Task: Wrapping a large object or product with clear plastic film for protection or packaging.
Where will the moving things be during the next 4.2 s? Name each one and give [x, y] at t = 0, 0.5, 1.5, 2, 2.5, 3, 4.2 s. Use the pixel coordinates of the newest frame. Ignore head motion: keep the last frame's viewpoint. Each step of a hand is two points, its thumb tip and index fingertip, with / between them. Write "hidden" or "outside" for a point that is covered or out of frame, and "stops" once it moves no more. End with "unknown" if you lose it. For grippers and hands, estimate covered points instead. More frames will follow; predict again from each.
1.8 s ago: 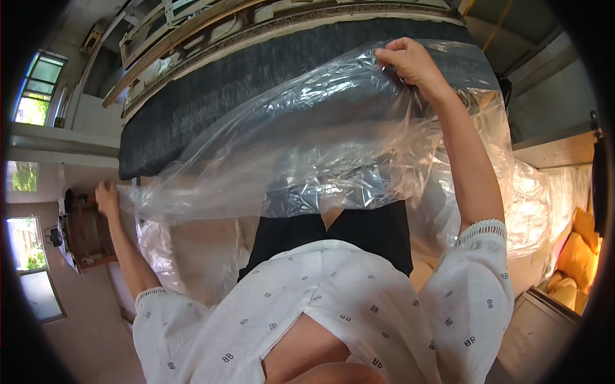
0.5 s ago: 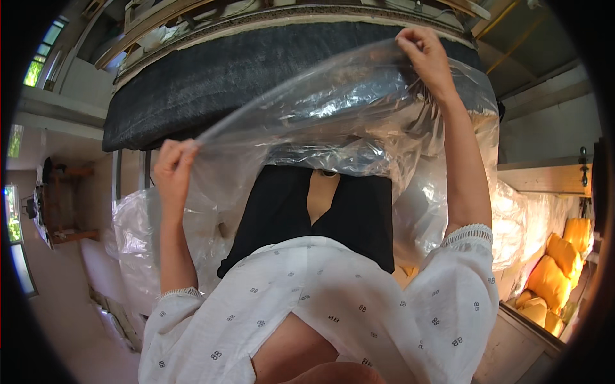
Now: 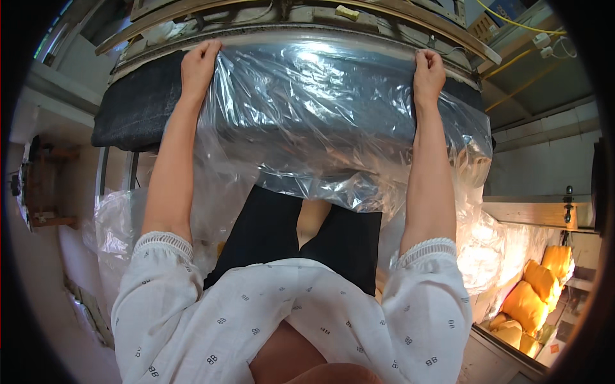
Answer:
large clear plastic bag: [322, 120] [324, 110] [284, 128] [285, 178] [261, 191] [265, 196] [252, 174]
left hand: [218, 42]/[220, 45] [235, 24]/[222, 31] [186, 106]/[191, 97] [185, 187]/[198, 170] [191, 167]/[197, 168] [199, 159]/[205, 160] [171, 190]/[174, 183]
right hand: [419, 52]/[419, 54] [416, 46]/[423, 48] [322, 166]/[316, 180] [232, 208]/[226, 199] [283, 222]/[285, 221] [292, 223]/[293, 220] [315, 102]/[311, 101]

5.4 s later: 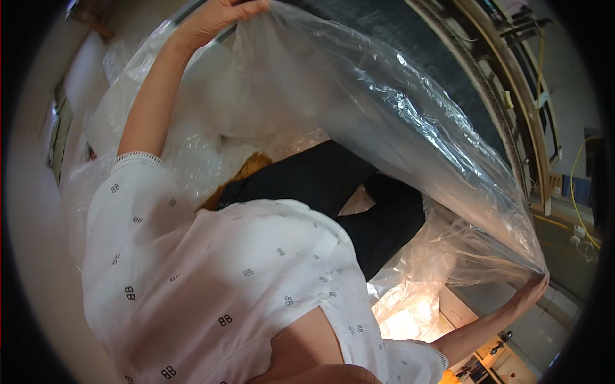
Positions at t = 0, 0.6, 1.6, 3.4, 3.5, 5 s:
large clear plastic bag: [384, 125] [412, 113] [427, 114] [416, 168] [417, 166] [427, 206]
left hand: [254, 10]/[261, 9] outside outside [384, 123]/[381, 128] [387, 114]/[382, 119] [417, 180]/[427, 176]
right hand: [547, 274]/[547, 268] [518, 191]/[517, 190] [527, 192]/[522, 201] [400, 177]/[395, 174] [404, 182]/[398, 179] [456, 258]/[459, 255]

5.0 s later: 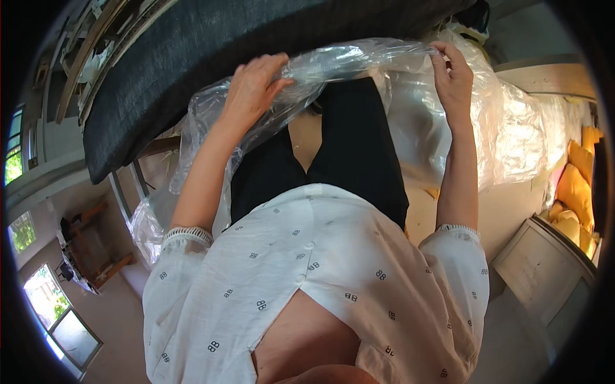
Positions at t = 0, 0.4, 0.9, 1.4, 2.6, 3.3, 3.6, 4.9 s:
large clear plastic bag: [327, 72] [356, 60] [348, 82] [391, 83] [328, 47] [303, 48] [260, 62] [213, 107]
left hand: [286, 77]/[286, 63] [298, 80]/[299, 91] [322, 113]/[317, 94] [396, 55]/[400, 49] [98, 156]/[99, 158] [84, 151]/[81, 151] [100, 97]/[103, 94] [88, 113]/[89, 112]
right hand: [434, 53]/[433, 45] [418, 43]/[412, 40] [382, 79]/[380, 73] [427, 80]/[422, 64] outside outside outside [535, 84]/[506, 41]

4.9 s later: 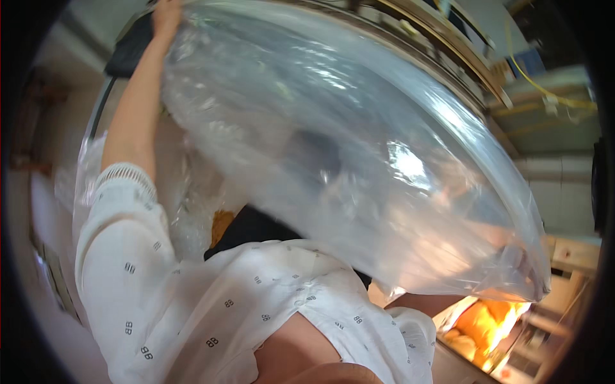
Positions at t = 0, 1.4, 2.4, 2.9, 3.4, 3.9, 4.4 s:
large clear plastic bag: [346, 154] [343, 157] [325, 119] [305, 99] [310, 103] [314, 104] [285, 128]
left hand: outside [116, 34]/[110, 35] [78, 51]/[84, 48] outside outside/[162, 3] [171, 3]/[168, 7] [73, 89]/[78, 82]
right hand: [494, 250]/[493, 227] [474, 154]/[475, 151] [509, 102]/[507, 99] [485, 115]/[485, 117] [488, 116]/[493, 123] [497, 121]/[491, 125] [409, 126]/[387, 123]

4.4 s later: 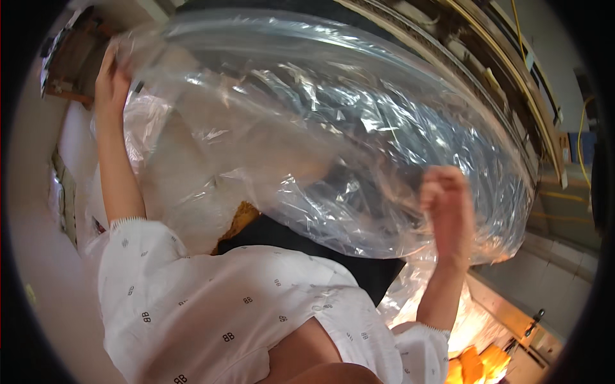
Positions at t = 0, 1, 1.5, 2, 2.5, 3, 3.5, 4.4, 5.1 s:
large clear plastic bag: [332, 139] [394, 204] [409, 187] [427, 202] [397, 173] [398, 168] [394, 178] [400, 178] [390, 135]
left hand: [110, 51]/[118, 44] [354, 140]/[348, 147] outside [443, 111]/[437, 104] [301, 35]/[294, 35] [306, 34]/[303, 30] [309, 32]/[305, 27] [224, 108]/[225, 101] outside
right hand: [463, 186]/[442, 174] [403, 198]/[401, 199] [485, 231]/[500, 221] [505, 206]/[515, 202] [486, 169]/[495, 165] [528, 163]/[527, 158] [466, 222]/[463, 219] [493, 153]/[496, 153] [509, 139]/[510, 141]

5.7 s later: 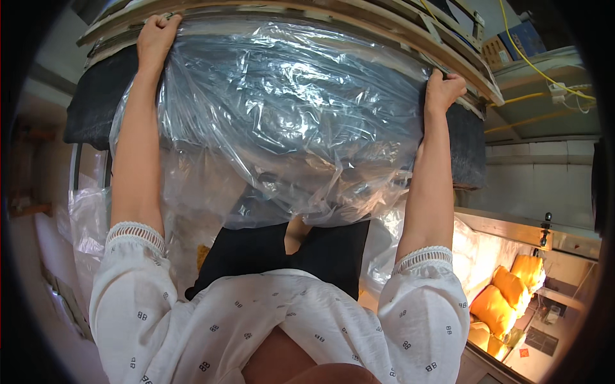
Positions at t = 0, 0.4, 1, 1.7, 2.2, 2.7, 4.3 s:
large clear plastic bag: [288, 120] [294, 122] [272, 136] [262, 189] [293, 214] [277, 144] [322, 129]
left hand: [180, 15]/[166, 27] [167, 17]/[160, 27] [237, 172]/[230, 150] [71, 157]/[59, 132] [412, 288]/[422, 266] unknown
right hand: [436, 70]/[449, 76] [457, 70]/[453, 80] [405, 107]/[415, 107] [428, 210]/[441, 203] [415, 265]/[443, 255] [428, 219]/[433, 208] [427, 194]/[425, 199]

